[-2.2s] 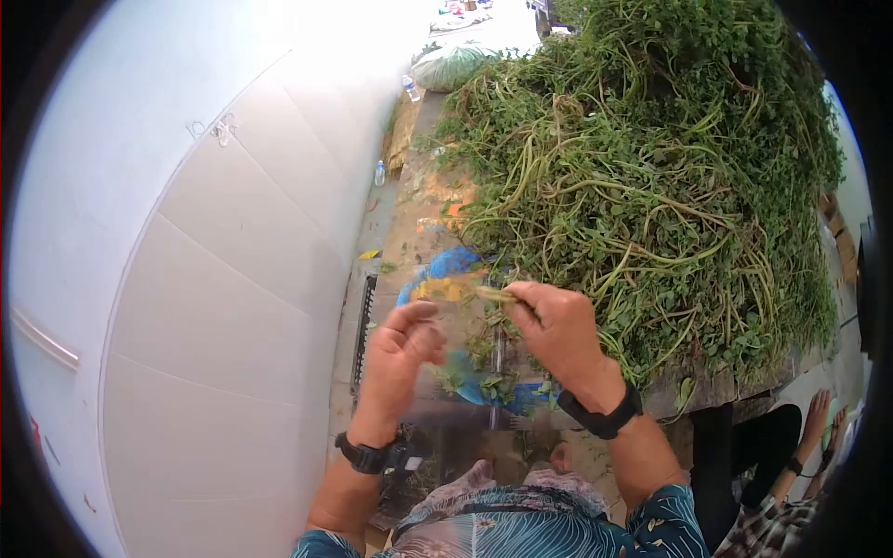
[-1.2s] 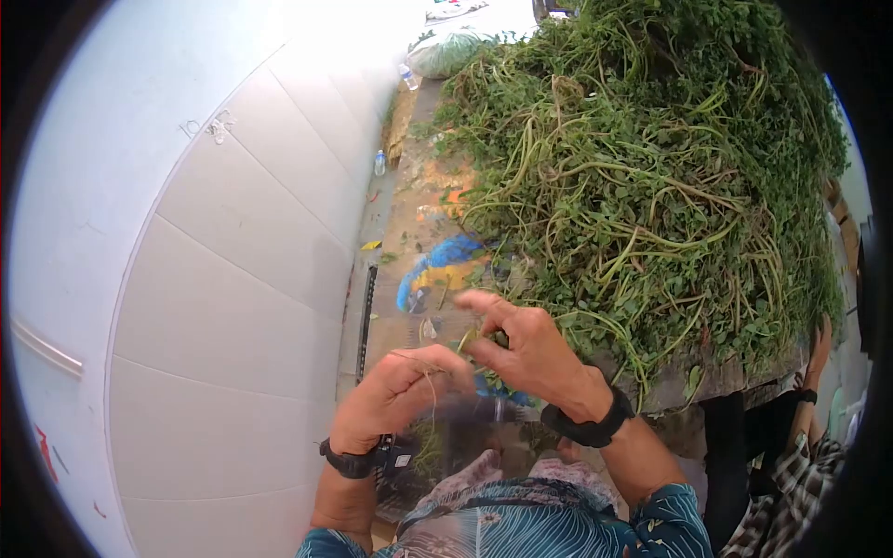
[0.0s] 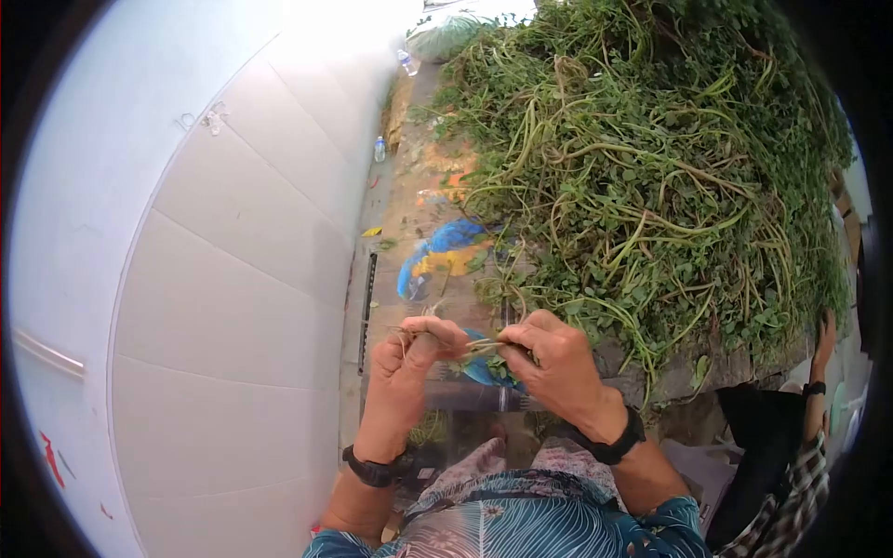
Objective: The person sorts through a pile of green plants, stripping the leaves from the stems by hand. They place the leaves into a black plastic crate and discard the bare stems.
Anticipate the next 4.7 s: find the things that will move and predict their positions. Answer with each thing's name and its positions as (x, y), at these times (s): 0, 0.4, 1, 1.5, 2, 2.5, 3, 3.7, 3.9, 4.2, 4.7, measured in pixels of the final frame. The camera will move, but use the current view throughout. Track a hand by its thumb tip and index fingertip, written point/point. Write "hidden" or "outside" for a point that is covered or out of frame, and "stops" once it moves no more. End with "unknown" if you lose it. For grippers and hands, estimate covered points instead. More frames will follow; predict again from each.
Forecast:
long green plant stem with roots: (472, 346) (473, 341) (467, 364) (476, 352) (468, 355) (470, 354) (469, 354) (482, 399) (489, 396) (487, 391) (492, 388)
left hand: (433, 333)/(447, 337) (397, 326)/(414, 329) (384, 335)/(403, 341) (462, 353)/(471, 346) (451, 340)/(460, 353) (459, 365)/(471, 368) (447, 361)/(448, 354) (488, 404)/(496, 396) (509, 412)/(511, 392) (509, 415)/(516, 391) (492, 403)/(497, 405)
right hand: (506, 351)/(505, 335) (541, 347)/(535, 348) (532, 316)/(511, 311) (479, 373)/(477, 373) (501, 340)/(493, 335) (477, 349)/(467, 322) (527, 315)/(519, 310) (490, 390)/(492, 379) (492, 383)/(498, 375) (498, 384)/(498, 378) (523, 385)/(513, 375)

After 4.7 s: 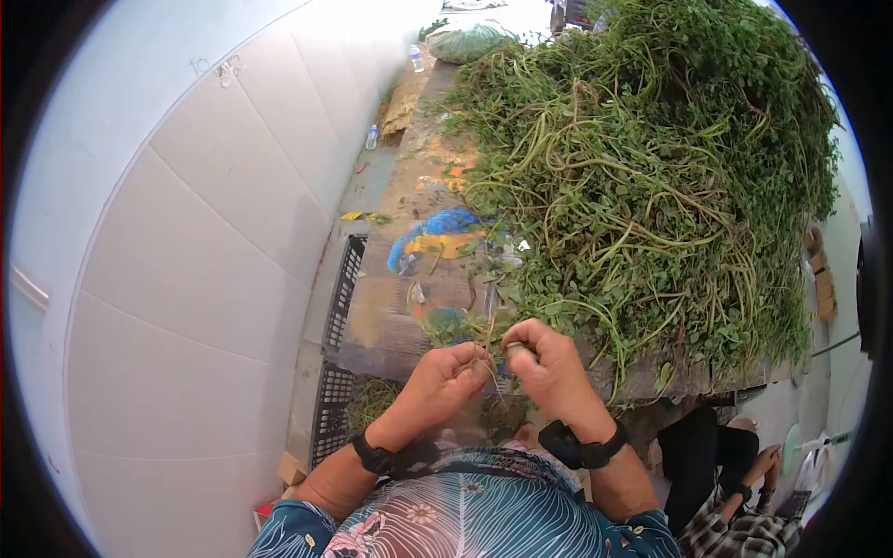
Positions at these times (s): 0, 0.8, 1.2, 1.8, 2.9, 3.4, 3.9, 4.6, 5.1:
long green plant stem with roots: (487, 354) (491, 343) (487, 342) (493, 343) (501, 352) (496, 352) (487, 355) (434, 347) (434, 326)
left hand: (486, 368)/(488, 373) (482, 350)/(492, 362) (480, 353)/(487, 370) (486, 361)/(494, 366) (494, 364)/(500, 372) (481, 362)/(487, 369) (471, 369)/(476, 379) (418, 333)/(429, 331) (418, 299)/(431, 301)
right hand: (517, 353)/(508, 344) (501, 334)/(498, 327) (510, 338)/(508, 332) (521, 342)/(521, 327) (538, 334)/(531, 330) (572, 320)/(556, 315) (556, 338)/(551, 331) (471, 313)/(475, 308) (572, 196)/(565, 198)

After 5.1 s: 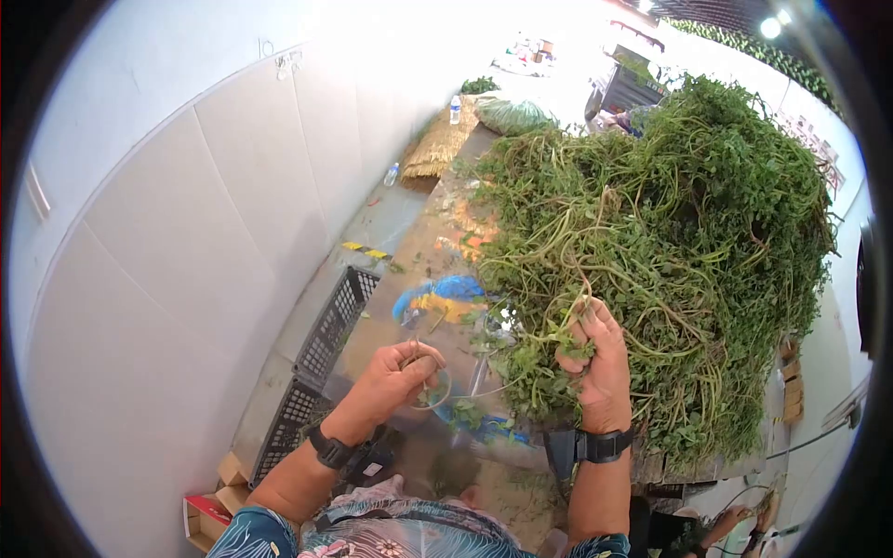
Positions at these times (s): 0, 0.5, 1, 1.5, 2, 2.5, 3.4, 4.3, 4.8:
long green plant stem with roots: (441, 386) (486, 368) (495, 374) (496, 366) (491, 350) (479, 342) (490, 397) (387, 365) (422, 365)
left hand: (434, 360)/(442, 364) (496, 359)/(506, 344) (498, 364)/(499, 355) (489, 345)/(487, 341) (480, 322)/(475, 322) (462, 303)/(464, 301) (487, 381)/(494, 371) (367, 332)/(369, 329) (416, 336)/(417, 333)
right hand: (588, 306)/(580, 306) (515, 368)/(505, 364) (502, 377)/(506, 363) (519, 380)/(512, 379) (556, 378)/(551, 374) (554, 397)/(547, 395) (517, 380)/(507, 372) (556, 450)/(543, 451) (541, 477)/(544, 465)

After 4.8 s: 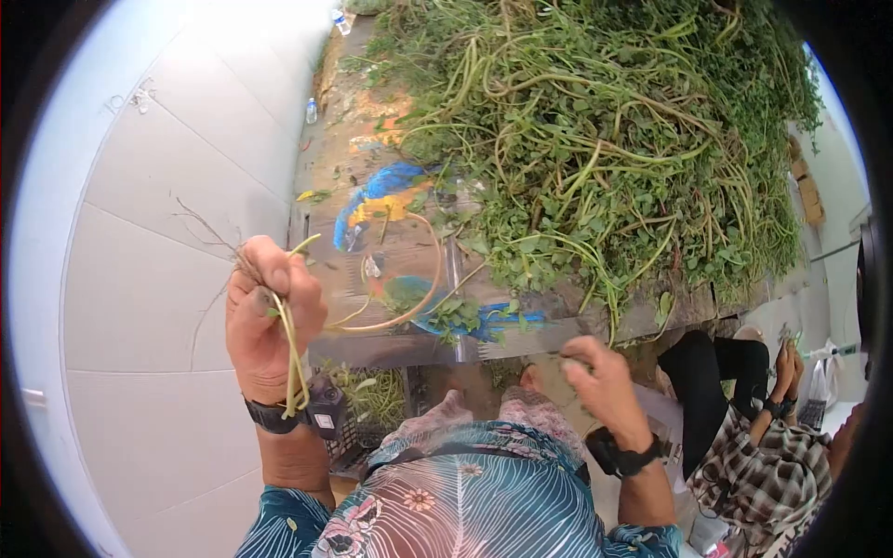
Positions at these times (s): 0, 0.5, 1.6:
long green plant stem with roots: (296, 321) (269, 378) (256, 354)
left hand: (259, 293)/(275, 282) (233, 354)/(247, 344) (227, 330)/(240, 322)
right hand: (569, 368)/(570, 348) (446, 338)/(449, 308) (476, 312)/(474, 295)

